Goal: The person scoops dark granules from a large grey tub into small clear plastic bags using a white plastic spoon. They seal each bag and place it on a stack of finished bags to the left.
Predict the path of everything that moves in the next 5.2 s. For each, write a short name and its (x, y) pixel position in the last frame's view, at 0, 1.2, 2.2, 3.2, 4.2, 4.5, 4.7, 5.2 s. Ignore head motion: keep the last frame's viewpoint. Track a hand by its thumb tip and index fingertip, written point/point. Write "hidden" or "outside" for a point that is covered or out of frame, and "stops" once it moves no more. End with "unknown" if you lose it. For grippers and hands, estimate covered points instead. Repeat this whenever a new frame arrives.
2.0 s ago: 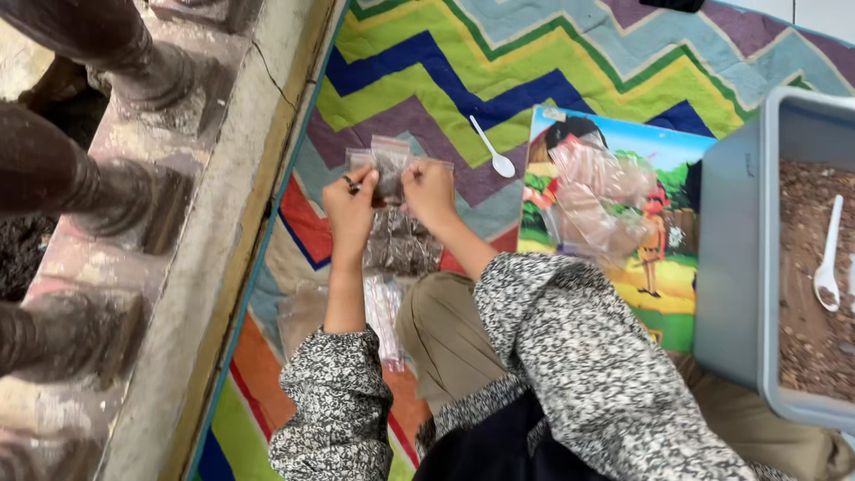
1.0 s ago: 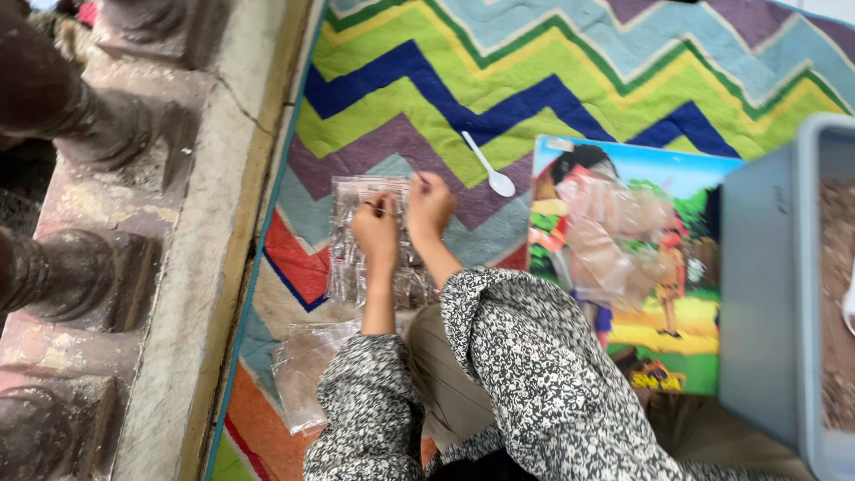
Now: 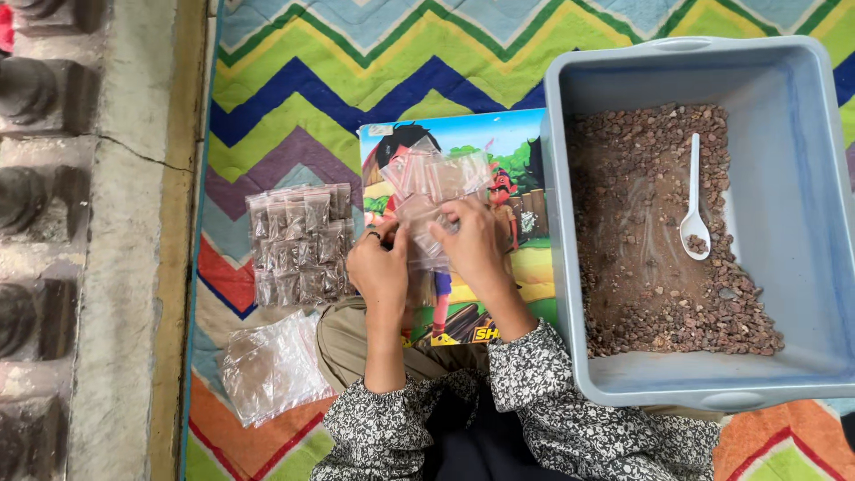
small clear zip bag: (421, 234) (682, 224) (680, 236) (672, 238) (678, 224) stops
left hand: (404, 227)/(394, 223) (671, 212)/(660, 214) (673, 268)/(695, 205) (680, 264)/(693, 216) (672, 254)/(672, 183) (663, 251)/(670, 184) (664, 253)/(668, 184) (668, 247)/(663, 178)
right hand: (431, 227)/(442, 213) (702, 228)/(703, 213) (681, 233)/(676, 180) (671, 243)/(658, 233) (686, 226)/(682, 215) (692, 233)/(666, 227) (687, 247)/(667, 235) (694, 242)/(665, 238)

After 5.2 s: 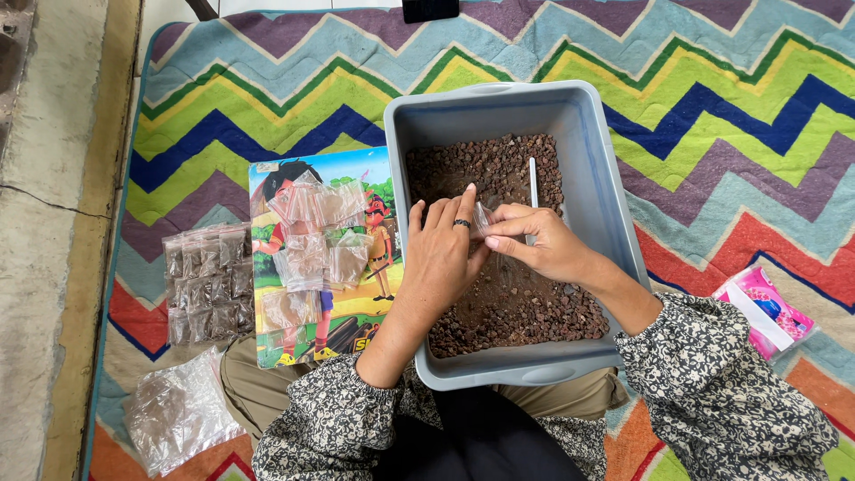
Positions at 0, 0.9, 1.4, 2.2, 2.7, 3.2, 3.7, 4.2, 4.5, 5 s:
small clear zip bag: (482, 223) (471, 217) (465, 215) (463, 210) (468, 218) (476, 222) stops
white plastic spoon: (533, 196) (535, 215) (499, 196) (507, 208) (562, 165) (548, 177) (549, 184) (547, 171) (541, 215) (557, 275)
left hand: (488, 246)/(470, 189) (474, 235)/(472, 188) (471, 234)/(459, 187) (463, 230)/(454, 181) (473, 231)/(469, 200) (485, 240)/(472, 203) (486, 243)/(471, 205) stops
right hand: (488, 237)/(472, 237) (526, 194)/(546, 189) (499, 169)/(495, 170) (511, 168)/(501, 181) (611, 122)/(598, 107) (590, 137)/(580, 119) (589, 147)/(580, 127) (583, 137)/(572, 130) (539, 190)/(532, 188) (533, 245)/(530, 253)

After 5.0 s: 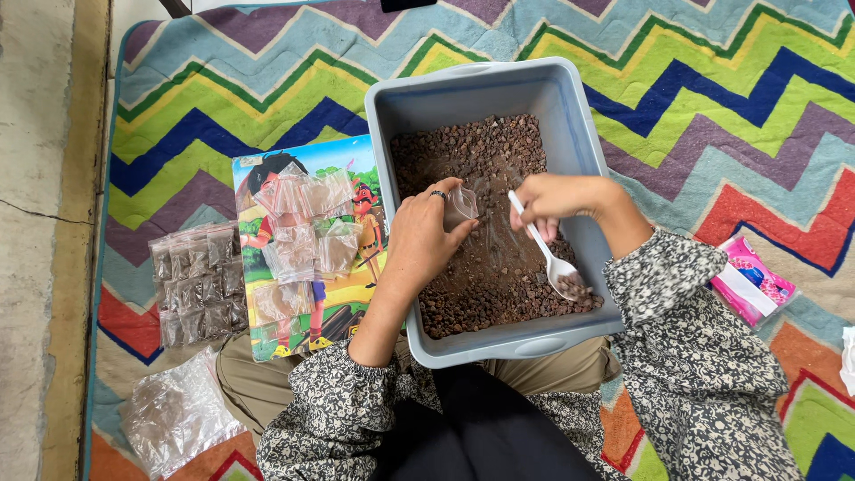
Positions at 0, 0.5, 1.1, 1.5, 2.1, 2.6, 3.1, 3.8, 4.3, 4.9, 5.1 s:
white plastic spoon: (545, 250) (531, 155) (532, 152) (528, 160) (534, 248) (532, 238) (541, 143) (534, 152) (536, 149) (535, 145) (514, 190)
right hand: (520, 220)/(518, 230) (553, 105)/(546, 99) (562, 111)/(562, 95) (551, 125)/(548, 108) (523, 225)/(524, 238) (514, 203)/(511, 217) (578, 96)/(569, 90) (569, 103)/(563, 84) (572, 104)/(569, 88) (567, 100)/(558, 93) (519, 153)/(511, 159)

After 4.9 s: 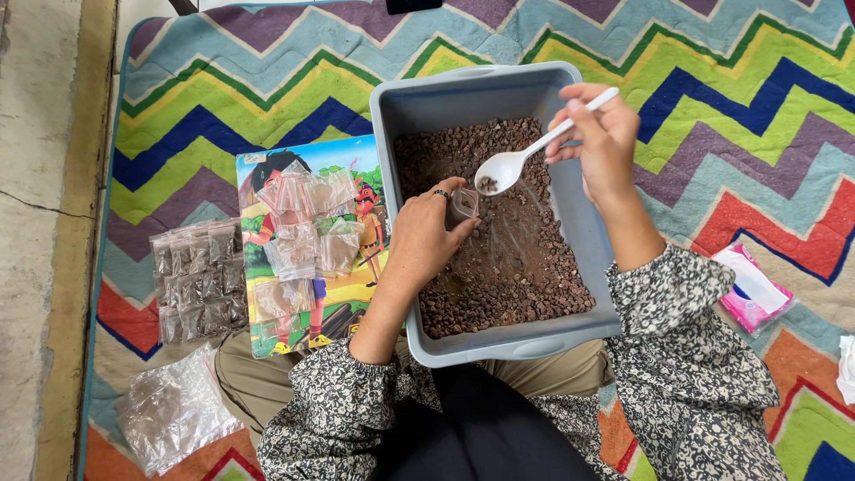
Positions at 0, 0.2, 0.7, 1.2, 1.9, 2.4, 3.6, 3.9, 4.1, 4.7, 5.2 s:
small clear zip bag: (464, 204) (463, 203) (463, 202) (462, 203) (462, 204) (461, 205) (470, 192) (470, 204) (469, 195) (466, 191) (474, 190)
white plastic spoon: (538, 146) (516, 190) (510, 227) (547, 145) (537, 154) (537, 172) (528, 196) stops
left hand: (476, 223)/(459, 184) (472, 221)/(459, 179) (470, 221)/(459, 179) (474, 222)/(456, 186) (471, 223)/(456, 179) (469, 223)/(456, 180) (466, 205)/(461, 177) (452, 192)/(457, 196) (474, 195)/(461, 190) (467, 199)/(470, 190) (476, 192)/(465, 189)
right hand: (570, 102)/(562, 95) (522, 155)/(514, 160) (505, 185)/(496, 192) (593, 98)/(582, 92) (573, 116)/(563, 106) (548, 150)/(550, 112) (479, 199)/(468, 185) (487, 197)/(482, 182) (489, 189)/(485, 179) (489, 186)/(487, 179) (498, 178)/(496, 173)

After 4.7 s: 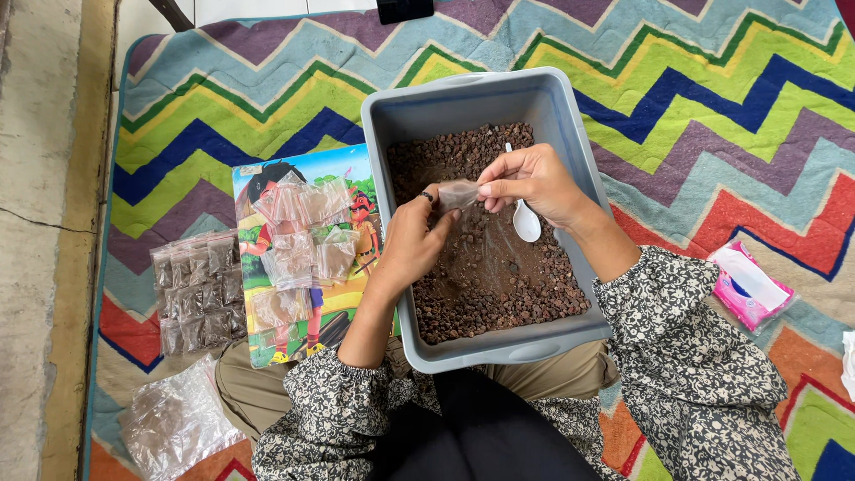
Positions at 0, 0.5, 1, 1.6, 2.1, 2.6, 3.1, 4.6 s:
small clear zip bag: (458, 198) (466, 196) (469, 189) (470, 192) (467, 187) (461, 189) (462, 214) (467, 220)
left hand: (459, 206)/(461, 197) (467, 199)/(457, 195) (472, 193)/(470, 179) (470, 201)/(465, 186) (471, 197)/(465, 188) (484, 211)/(464, 179) (467, 232)/(448, 207) (456, 229)/(456, 212)
right hand: (480, 192)/(479, 186) (490, 184)/(487, 179) (492, 171)/(489, 167) (489, 176)/(489, 171) (488, 172)/(486, 168) (478, 195)/(476, 185) (500, 171)/(497, 168) (490, 179)/(487, 186)

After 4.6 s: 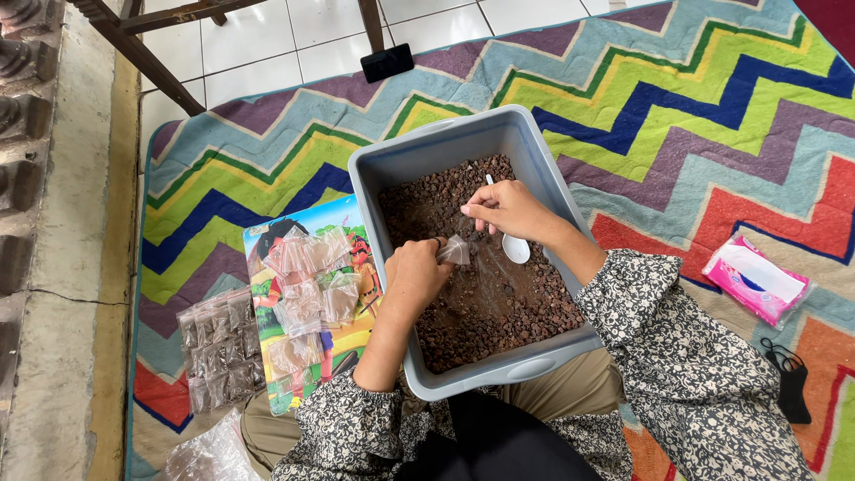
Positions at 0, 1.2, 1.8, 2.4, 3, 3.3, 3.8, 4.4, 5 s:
small clear zip bag: (453, 251) (449, 225) (447, 236) (444, 233) (449, 257) (449, 262) (447, 249) (452, 242) (449, 235)
left hand: (443, 261)/(442, 245) (453, 240)/(450, 228) (434, 219)/(448, 213) (451, 257)/(431, 210) (456, 268)/(441, 256) (439, 272)/(435, 259) (444, 263)/(439, 239) (440, 227)/(454, 222) (440, 225)/(450, 217)
right hand: (467, 211)/(466, 218) (464, 215)/(459, 202) (461, 224)/(454, 214) (459, 224)/(456, 222) (465, 224)/(461, 229) (462, 225)/(462, 233) (452, 242)/(452, 243) (454, 224)/(451, 221) (458, 225)/(453, 218)

